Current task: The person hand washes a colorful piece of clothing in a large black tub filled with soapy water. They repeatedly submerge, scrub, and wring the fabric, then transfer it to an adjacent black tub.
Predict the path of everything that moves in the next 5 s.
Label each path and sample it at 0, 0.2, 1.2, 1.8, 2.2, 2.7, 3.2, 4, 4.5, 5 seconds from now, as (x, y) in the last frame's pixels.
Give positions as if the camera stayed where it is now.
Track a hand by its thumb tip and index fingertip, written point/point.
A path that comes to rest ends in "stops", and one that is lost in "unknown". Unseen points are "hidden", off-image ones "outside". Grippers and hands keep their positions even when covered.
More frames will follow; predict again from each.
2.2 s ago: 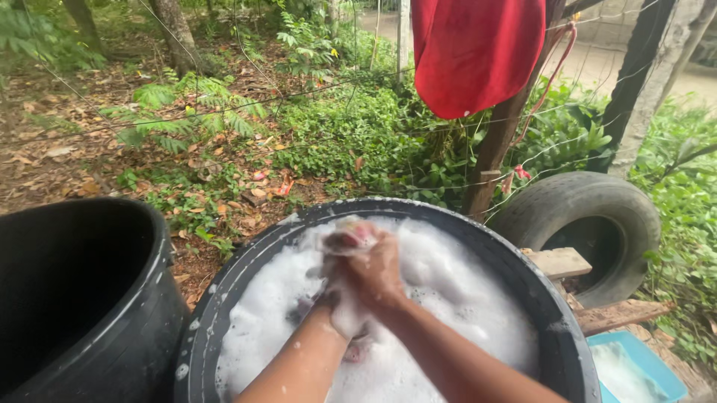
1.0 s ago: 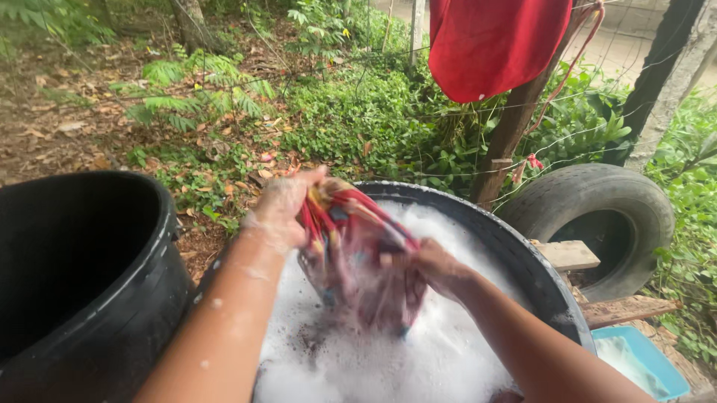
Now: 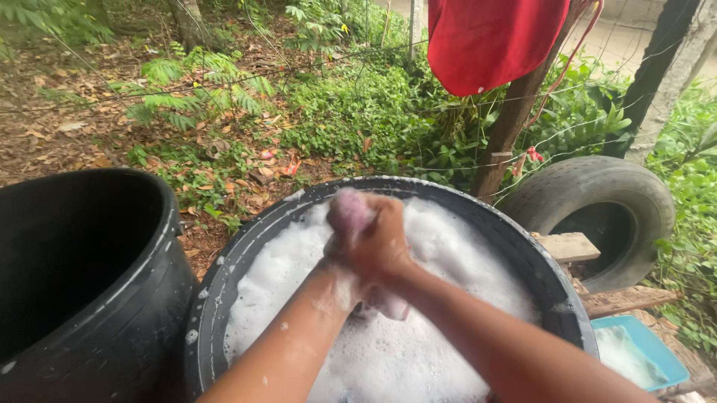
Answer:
red cartoon-print garment: (358, 235) (384, 263) (382, 251) (382, 238) (394, 256) (396, 281) (391, 268) (362, 274) (385, 289) (378, 272)
left hand: (368, 203)/(393, 212) (379, 209)/(405, 219) (335, 174)/(344, 187) (378, 194)/(389, 201) (375, 170)/(390, 190) (387, 243)/(392, 232) (344, 187)/(363, 200) (339, 184)/(322, 191) (361, 269)/(361, 282) (350, 195)/(377, 193)
right hand: (333, 241)/(343, 217) (364, 199)/(373, 195) (380, 246)/(373, 236) (362, 206)/(360, 210) (394, 190)/(378, 197) (372, 245)/(371, 227) (353, 173)/(361, 179) (340, 226)/(332, 226) (398, 222)/(409, 182) (331, 220)/(338, 214)

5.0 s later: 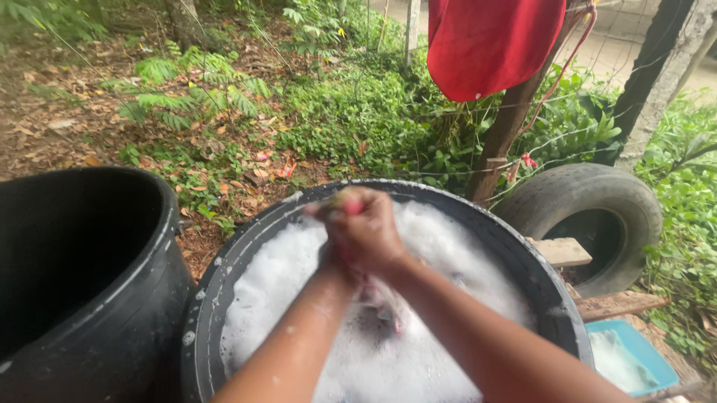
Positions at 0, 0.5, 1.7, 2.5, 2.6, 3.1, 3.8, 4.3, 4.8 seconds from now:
red cartoon-print garment: (372, 274) (380, 277) (377, 287) (404, 291) (396, 290) (384, 287) (381, 269) (377, 262) (371, 266)
left hand: (343, 198)/(369, 196) (368, 199)/(380, 216) (397, 327)/(385, 320) (410, 245)/(415, 242) (407, 241)/(408, 238) (374, 250)/(385, 256) (412, 240)/(402, 261) (403, 229)/(388, 245) (416, 236)/(393, 243)
right hand: (324, 223)/(332, 218) (370, 199)/(373, 206) (437, 335)/(432, 324) (420, 236)/(417, 231) (414, 234)/(410, 230) (435, 275)/(422, 271) (391, 236)/(375, 241) (392, 224)/(362, 231) (377, 215)/(354, 228)

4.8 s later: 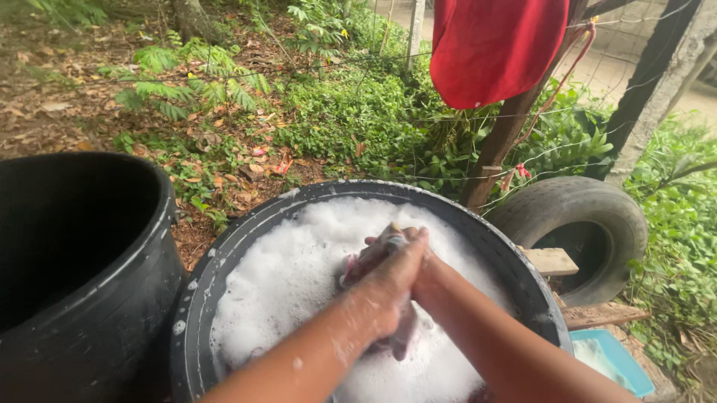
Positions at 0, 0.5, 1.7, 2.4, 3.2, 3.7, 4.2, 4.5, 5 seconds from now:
red cartoon-print garment: (375, 263) (364, 297) (370, 289) (349, 289) (331, 229) (344, 228) (362, 272) (362, 285) (374, 240)
left hand: (421, 235)/(397, 243) (377, 193)/(395, 222) (385, 221)/(369, 233) (351, 210)/(338, 205) (303, 163)/(313, 172) (353, 196)/(366, 202) (346, 201)/(366, 231) (344, 240)/(363, 256) (345, 185)/(356, 193)
right hand: (383, 214)/(359, 226) (380, 202)/(348, 219) (363, 217)/(344, 223) (343, 222)/(332, 228) (349, 203)/(331, 197) (333, 211)/(331, 198) (401, 273)/(387, 275) (387, 276)/(377, 277) (363, 218)/(362, 205)

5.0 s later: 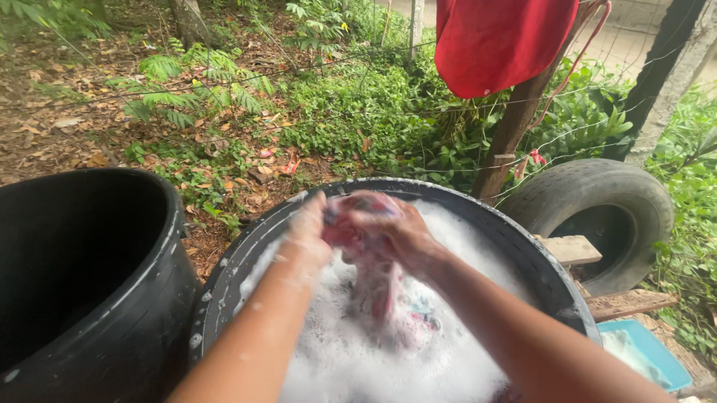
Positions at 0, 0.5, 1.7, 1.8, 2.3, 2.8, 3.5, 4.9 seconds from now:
red cartoon-print garment: (370, 246) (357, 235) (386, 246) (389, 241) (371, 233) (367, 242) (385, 266) (349, 261)
left hand: (337, 191)/(349, 198) (369, 208)/(386, 218) (320, 190)/(325, 197) (336, 201)/(345, 201) (278, 197)/(298, 206) (305, 186)/(316, 194) (368, 190)/(368, 200) (257, 161)/(337, 199)
right hand: (356, 226)/(355, 211) (336, 208)/(350, 215) (388, 172)/(360, 187) (393, 162)/(366, 177) (426, 177)/(419, 171) (350, 231)/(342, 223) (366, 200)/(379, 187) (418, 236)/(410, 227)

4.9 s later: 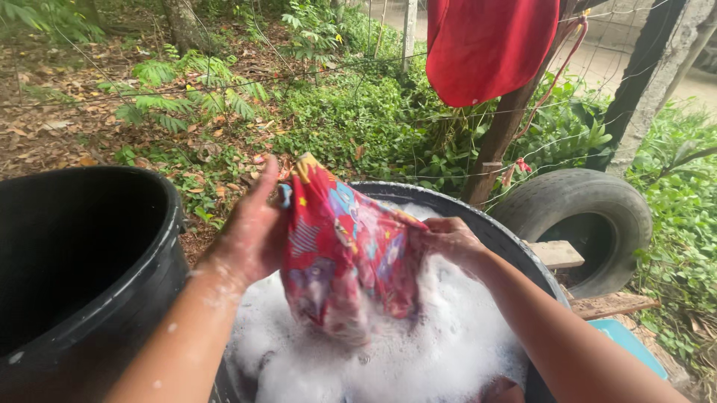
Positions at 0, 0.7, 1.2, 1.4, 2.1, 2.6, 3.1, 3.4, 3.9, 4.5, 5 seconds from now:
red cartoon-print garment: (350, 255) (355, 274) (392, 274) (385, 287) (384, 251) (380, 262) (395, 278) (386, 230) (389, 257) (401, 258) (389, 259)
left hand: (268, 155)/(340, 194) (318, 195)/(319, 203) (379, 208)/(399, 214) (395, 202)/(412, 216) (328, 166)/(335, 177) (403, 169)/(406, 181) (365, 244)/(383, 250) (320, 168)/(335, 175) (392, 181)/(413, 186) (397, 201)/(407, 209) (382, 176)/(386, 186)
right hand: (415, 235)/(407, 226) (377, 297)/(381, 287) (378, 191)/(387, 189) (378, 196)/(377, 202) (382, 213)/(375, 206) (363, 202)/(359, 206) (375, 233)/(366, 215) (375, 230)/(372, 219) (365, 204)/(369, 190) (398, 196)/(403, 198) (394, 201)/(389, 212)

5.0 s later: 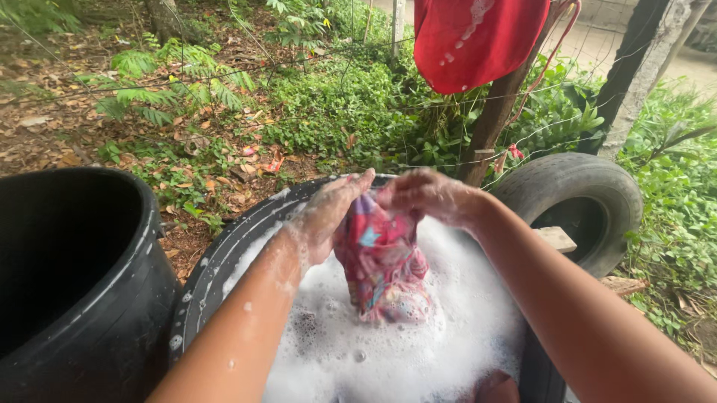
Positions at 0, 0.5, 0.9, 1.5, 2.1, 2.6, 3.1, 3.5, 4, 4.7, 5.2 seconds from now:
red cartoon-print garment: (381, 255) (353, 249) (339, 257) (371, 239) (341, 288) (325, 248) (339, 244) (356, 261) (356, 249) (323, 295) (333, 235)
left hand: (371, 168)/(377, 178) (348, 191)/(349, 198) (342, 191)/(351, 204) (354, 165)/(382, 186) (288, 234)/(318, 242) (180, 172)/(249, 195) (328, 186)/(339, 190) (346, 198)/(365, 204) (268, 199)/(314, 206) (270, 217)/(297, 230) (331, 202)/(346, 207)
right hand: (385, 194)/(380, 205) (361, 223)/(352, 231) (321, 210)/(337, 192) (376, 229)/(388, 221) (401, 230)/(393, 228) (436, 191)/(428, 189) (358, 246)/(348, 234) (327, 190)/(330, 190) (394, 175)/(411, 174) (369, 228)/(363, 206) (328, 219)/(344, 212)

